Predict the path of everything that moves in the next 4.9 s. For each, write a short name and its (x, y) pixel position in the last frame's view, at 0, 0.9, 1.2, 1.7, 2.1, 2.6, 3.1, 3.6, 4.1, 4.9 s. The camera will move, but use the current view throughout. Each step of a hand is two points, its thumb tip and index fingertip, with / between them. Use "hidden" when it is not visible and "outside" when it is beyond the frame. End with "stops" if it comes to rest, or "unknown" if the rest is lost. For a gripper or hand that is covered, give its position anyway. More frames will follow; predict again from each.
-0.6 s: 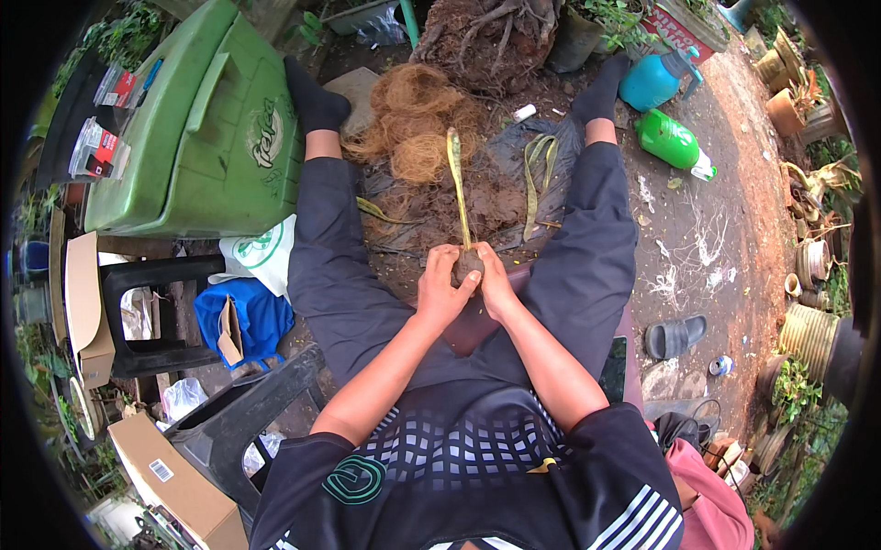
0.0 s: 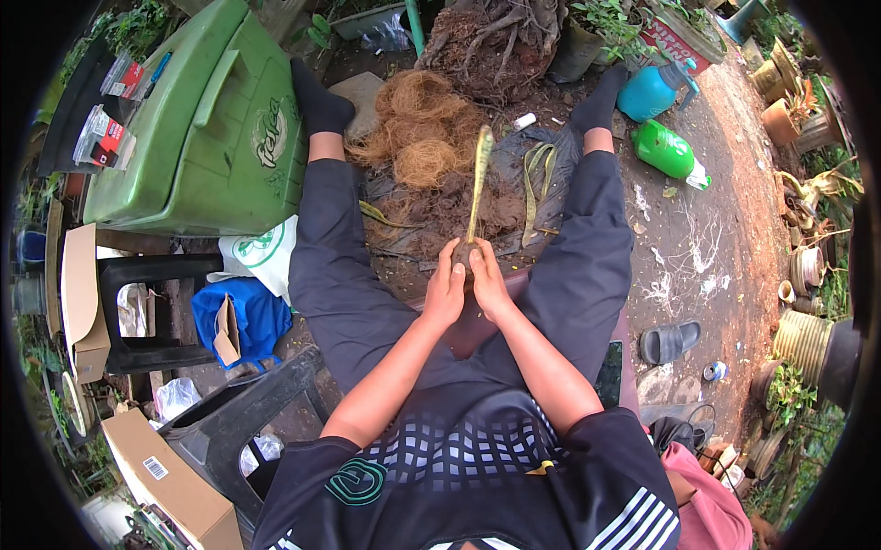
left hand: (461, 263)/(454, 241) (451, 258)/(452, 246) (457, 260)/(449, 244) (449, 252)/(452, 237) (467, 260)/(453, 237) (453, 252)/(458, 238) (459, 257)/(466, 251) (458, 258)/(467, 253) (434, 242)/(457, 238) (442, 249)/(456, 245)
right hand: (471, 252)/(467, 241) (474, 253)/(462, 246) (469, 252)/(457, 248) (466, 254)/(460, 244) (477, 247)/(460, 241) (474, 248)/(460, 240) (465, 261)/(458, 248) (452, 280)/(459, 257) (448, 273)/(464, 238) (450, 265)/(465, 241)

